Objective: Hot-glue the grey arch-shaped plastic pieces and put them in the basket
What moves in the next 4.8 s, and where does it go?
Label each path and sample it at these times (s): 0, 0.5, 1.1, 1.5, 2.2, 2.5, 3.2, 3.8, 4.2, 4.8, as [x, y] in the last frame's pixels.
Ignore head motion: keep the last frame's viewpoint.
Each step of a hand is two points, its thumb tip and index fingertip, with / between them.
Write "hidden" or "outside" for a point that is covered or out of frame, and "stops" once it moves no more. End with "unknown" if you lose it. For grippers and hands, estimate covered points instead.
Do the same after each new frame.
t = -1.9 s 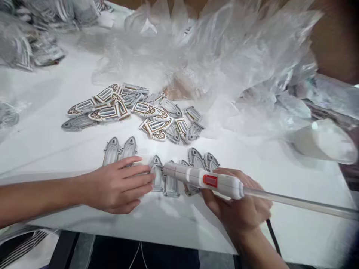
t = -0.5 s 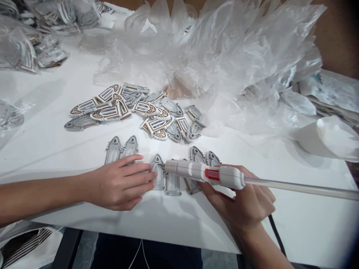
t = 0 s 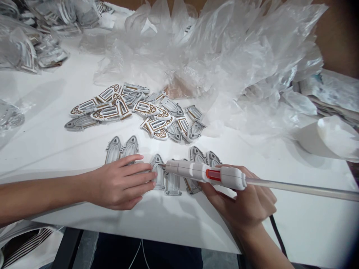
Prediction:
white hot glue gun: [211, 174] [211, 173] [214, 172] [220, 172] [207, 173] [205, 173] stops
right hand: [201, 169]/[220, 176] [200, 168]/[220, 171] [202, 169]/[224, 174] [205, 170]/[230, 176] [205, 175]/[224, 186] stops

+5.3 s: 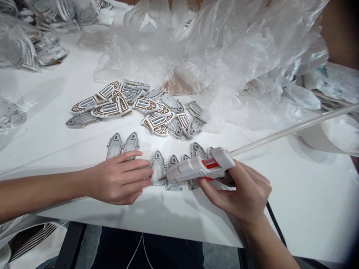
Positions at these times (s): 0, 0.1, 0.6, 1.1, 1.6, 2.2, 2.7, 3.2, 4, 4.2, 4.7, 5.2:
white hot glue gun: [205, 166] [205, 166] [207, 166] [208, 166] [208, 166] [222, 160] [223, 159] [222, 160] [211, 164] [207, 166] stops
grey arch-shaped plastic piece: [131, 143] [131, 143] [131, 143] [131, 143] [131, 143] [131, 143] [132, 157] [153, 177] [156, 177] stops
grey arch-shaped plastic piece: [158, 168] [158, 168] [158, 168] [158, 168] [158, 168] [172, 186] stops
left hand: [140, 185]/[150, 180] [140, 185]/[150, 180] [140, 185]/[150, 181] [140, 185]/[150, 180] [140, 185]/[150, 182] [139, 178]/[148, 174] [135, 161]/[144, 136] [137, 187]/[144, 183] [139, 198]/[152, 195] [137, 198]/[152, 194] stops
right hand: [205, 170]/[224, 180] [204, 169]/[223, 179] [206, 170]/[226, 180] [208, 170]/[227, 179] [207, 170]/[227, 181] [212, 165]/[236, 175] [216, 165]/[241, 178] [216, 165]/[240, 178] [206, 167]/[229, 180] [204, 169]/[227, 183] [202, 169]/[222, 177] [203, 168]/[220, 175]

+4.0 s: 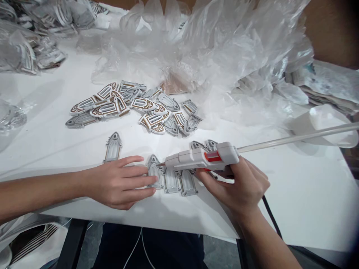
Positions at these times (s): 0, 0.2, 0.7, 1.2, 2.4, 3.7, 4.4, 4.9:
white hot glue gun: [206, 158] [203, 160] [202, 162] [203, 161] [202, 159] [203, 158] [214, 155] [207, 162]
left hand: [138, 194]/[151, 190] [137, 194]/[151, 189] [136, 194]/[149, 189] [136, 193]/[149, 188] [137, 193]/[149, 187] [136, 193]/[148, 188] [139, 186]/[146, 183] [139, 184]/[146, 180]
right hand: [202, 162]/[223, 172] [200, 163]/[221, 174] [198, 163]/[217, 169] [199, 162]/[215, 168] [197, 162]/[215, 168] [199, 161]/[219, 170] [207, 159]/[226, 169] [203, 165]/[221, 172]

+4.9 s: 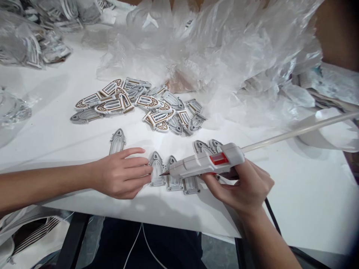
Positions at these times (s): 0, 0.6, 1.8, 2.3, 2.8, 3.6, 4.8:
white hot glue gun: [211, 161] [203, 163] [202, 162] [203, 162] [204, 162] [206, 162] [223, 154]
grey arch-shaped plastic piece: [157, 169] [157, 169] [157, 168] [157, 168] [157, 169] [157, 168] [170, 164]
left hand: [143, 181]/[150, 177] [143, 180]/[150, 177] [143, 180]/[148, 178] [142, 180]/[148, 177] [142, 180]/[148, 178] [142, 179]/[148, 177] [139, 154]/[142, 135]
right hand: [207, 165]/[226, 172] [202, 166]/[220, 174] [203, 166]/[218, 173] [203, 166]/[219, 174] [203, 165]/[221, 174] [206, 167]/[223, 176] [216, 160]/[239, 175]

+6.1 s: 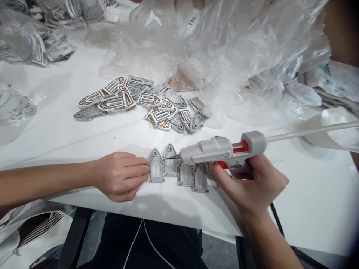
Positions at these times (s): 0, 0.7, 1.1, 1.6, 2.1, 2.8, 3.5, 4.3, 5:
white hot glue gun: [227, 150] [213, 157] [212, 157] [211, 157] [209, 157] [209, 156] [208, 155] [210, 154] [213, 155]
left hand: [138, 183]/[146, 179] [140, 185]/[155, 180] [140, 186]/[156, 181] [139, 187]/[154, 182] stops
right hand: [217, 157]/[239, 170] [206, 160]/[225, 166] [205, 160]/[225, 170] [204, 160]/[223, 169] [203, 160]/[221, 166] [204, 159]/[220, 165] [203, 159]/[220, 166] [206, 158]/[224, 168] [208, 159]/[228, 168]

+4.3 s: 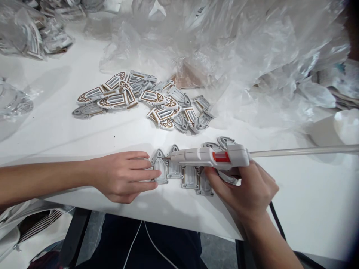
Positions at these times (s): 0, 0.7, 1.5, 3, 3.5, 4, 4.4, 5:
white hot glue gun: [215, 157] [218, 158] [227, 156] [211, 165] stops
right hand: [210, 161]/[230, 172] [213, 161]/[234, 173] [216, 159]/[239, 172] [209, 167]/[227, 175] stops

